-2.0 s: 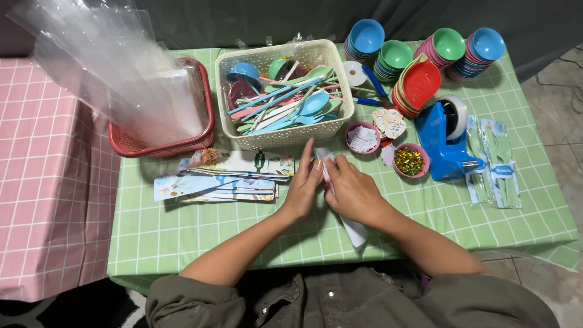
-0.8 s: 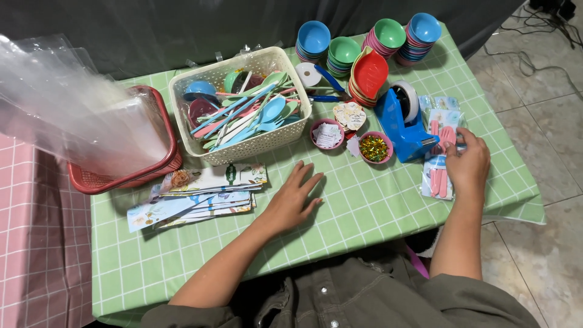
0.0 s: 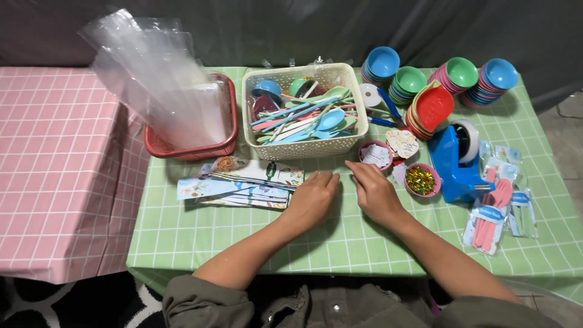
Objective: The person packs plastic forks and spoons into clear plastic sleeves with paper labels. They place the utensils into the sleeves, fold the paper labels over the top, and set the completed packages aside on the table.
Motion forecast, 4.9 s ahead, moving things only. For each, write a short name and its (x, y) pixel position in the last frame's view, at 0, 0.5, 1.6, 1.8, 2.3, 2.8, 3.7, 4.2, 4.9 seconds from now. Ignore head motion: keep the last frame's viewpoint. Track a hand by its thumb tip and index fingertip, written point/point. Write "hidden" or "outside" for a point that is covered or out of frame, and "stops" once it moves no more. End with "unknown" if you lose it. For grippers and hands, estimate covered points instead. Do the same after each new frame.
clear plastic sleeve: hidden hidden (189, 120) (275, 141) (342, 217) (342, 219) (350, 187) (355, 193) (346, 193)
paper label with orange rose and green band: (258, 170) (258, 170) (258, 170) (258, 170) (258, 170) (262, 171) (349, 145) (341, 162) (334, 169)
left hand: (335, 191)/(338, 175) (232, 124)/(233, 118) (146, 107)/(145, 113) (277, 159)/(278, 158) (318, 202)/(311, 197) (256, 179)/(269, 171) (321, 155)/(335, 149) (325, 160)/(326, 160) (327, 159)/(329, 160)
right hand: (355, 176)/(345, 164) (343, 192)/(334, 178) (342, 194)/(334, 178) (341, 195)/(332, 182) (342, 189)/(341, 189) (346, 193)/(356, 156) (344, 148)/(346, 154) (347, 149)/(353, 164) (339, 154)/(345, 166)

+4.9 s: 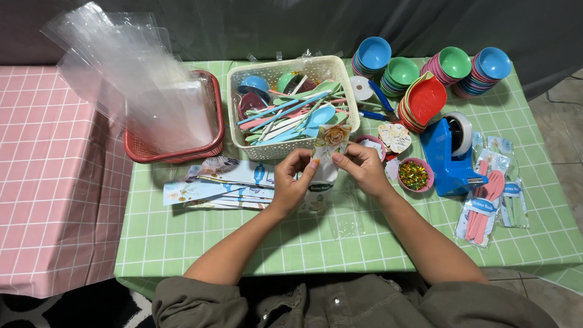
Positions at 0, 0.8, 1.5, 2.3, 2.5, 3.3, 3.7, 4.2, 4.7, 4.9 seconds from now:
clear plastic sleeve: (339, 193) (319, 198) (312, 204) (312, 216) (311, 216) (321, 220) stops
paper label with orange rose and green band: (325, 169) (317, 191) (387, 135) (393, 111) (399, 110) (386, 120) (381, 119) (385, 119) (377, 121) (373, 122)
left hand: (318, 159)/(320, 159) (306, 150)/(293, 137) (313, 156)/(304, 143) (320, 163)/(314, 163) (319, 163)/(316, 162) (326, 167)/(317, 156) (325, 166)/(316, 157) (325, 167)/(317, 156) (327, 170)/(313, 143) (327, 170)/(308, 137)
right hand: (330, 153)/(336, 166) (321, 178)/(325, 185) (407, 114)/(395, 119) (399, 119)/(399, 118) (387, 123)/(392, 112) (374, 130)/(370, 137) (370, 129)/(368, 139) (371, 129)/(367, 138) (367, 130)/(365, 144) (363, 131)/(361, 147)

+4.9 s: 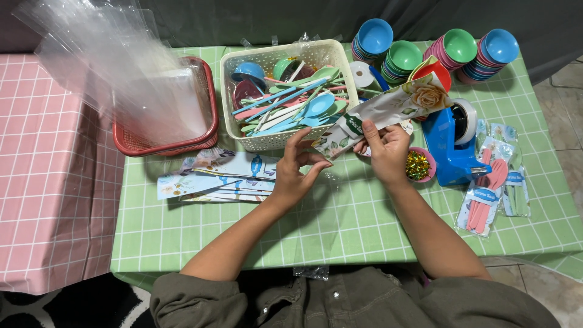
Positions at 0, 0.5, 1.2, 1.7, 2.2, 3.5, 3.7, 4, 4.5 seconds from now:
clear plastic sleeve: (317, 214) (309, 210) (308, 209) (306, 203) (313, 200) (316, 194) (315, 195) (315, 194) (312, 190)
paper label with orange rose and green band: (381, 115) (365, 122) (344, 138) (337, 155) (320, 175) (314, 168) (313, 165) (311, 164) (309, 160)
blue plastic spoon: (301, 116) (301, 116) (301, 116) (301, 116) (301, 116) (300, 105) (315, 89) (344, 76) (322, 96)
left hand: (326, 162)/(306, 128) (324, 158)/(299, 123) (324, 157)/(307, 126) (324, 156)/(306, 127) (320, 153)/(303, 127) (319, 174)/(322, 164) (316, 171)/(317, 160) (319, 171)/(315, 155) (321, 173)/(313, 150)
right hand: (364, 121)/(361, 137) (346, 127)/(349, 140) (348, 137)/(346, 139) (355, 126)/(350, 119) (330, 156)/(332, 115) (328, 87)/(332, 87) (346, 63)/(343, 52) (380, 28)/(383, 22) (333, 53)/(333, 47)

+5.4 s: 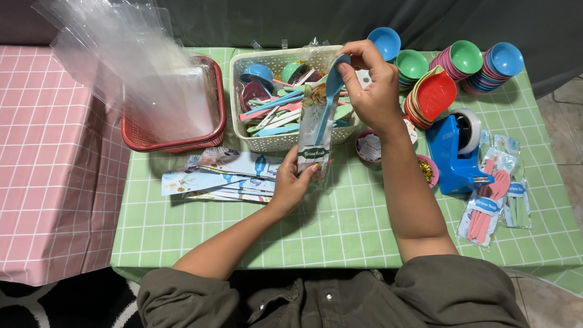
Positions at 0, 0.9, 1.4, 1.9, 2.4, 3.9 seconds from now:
clear plastic sleeve: (315, 164) (313, 165) (315, 164) (312, 161) (303, 159) (319, 166)
paper label with orange rose and green band: (315, 136) (316, 133) (319, 132) (314, 128) (299, 129) (324, 138)
blue plastic spoon: (328, 105) (326, 115) (327, 115) (319, 134) (307, 132) (329, 147)
blue plastic fork: hidden hidden hidden hidden (320, 92) (397, 64)
left hand: (317, 165)/(312, 143) (316, 165)/(316, 142) (316, 164)/(316, 137) (313, 164)/(310, 135) (304, 163)/(296, 134) (322, 174)/(319, 146)
right hand: (340, 63)/(339, 57) (331, 75)/(327, 69) (332, 74)/(328, 70) (319, 96)/(315, 91) (333, 97)/(337, 96) (446, 25)/(444, 24)

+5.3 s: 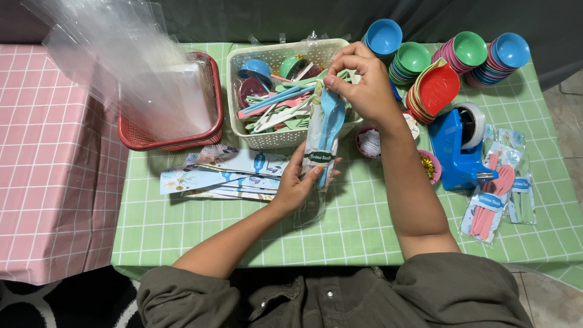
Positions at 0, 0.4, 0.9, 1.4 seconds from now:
clear plastic sleeve: (317, 163) (316, 163) (302, 158) (304, 159)
paper label with orange rose and green band: (322, 133) (319, 133) (299, 128) (302, 129)
blue plastic spoon: (330, 141) (327, 141) (307, 133) (310, 135)
blue plastic fork: (325, 128) (319, 140) (298, 135) (302, 137)
blue plastic chopstick: (276, 99) (276, 99) (287, 94) (307, 78)
left hand: (320, 168)/(314, 139) (319, 167)/(312, 137) (303, 160)/(296, 136) (306, 162)/(299, 137)
right hand: (324, 79)/(329, 78) (314, 97)/(315, 97) (329, 77)/(324, 74) (350, 56)/(347, 52)

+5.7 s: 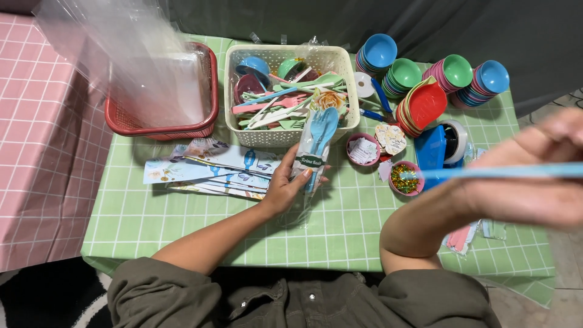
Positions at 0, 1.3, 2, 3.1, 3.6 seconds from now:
paper label with orange rose and green band: (317, 141) (322, 143) (325, 145) (315, 141) (296, 133)
blue plastic spoon: (322, 149) (326, 151) (327, 154) (320, 149) (304, 140)
blue plastic fork: (313, 148) (318, 151) (322, 154) (315, 149) (299, 141)
blue plastic chopstick: (496, 171) (420, 70) (342, 89) (313, 134) (291, 133)
left hand: (311, 171)/(310, 144) (315, 175)/(313, 147) (317, 178)/(314, 149) (313, 172)/(309, 143) (300, 165)/(293, 140)
right hand: outside (453, 32)/(425, 51) (336, 61)/(342, 41) (313, 86)/(307, 83) (328, 58)/(333, 64)

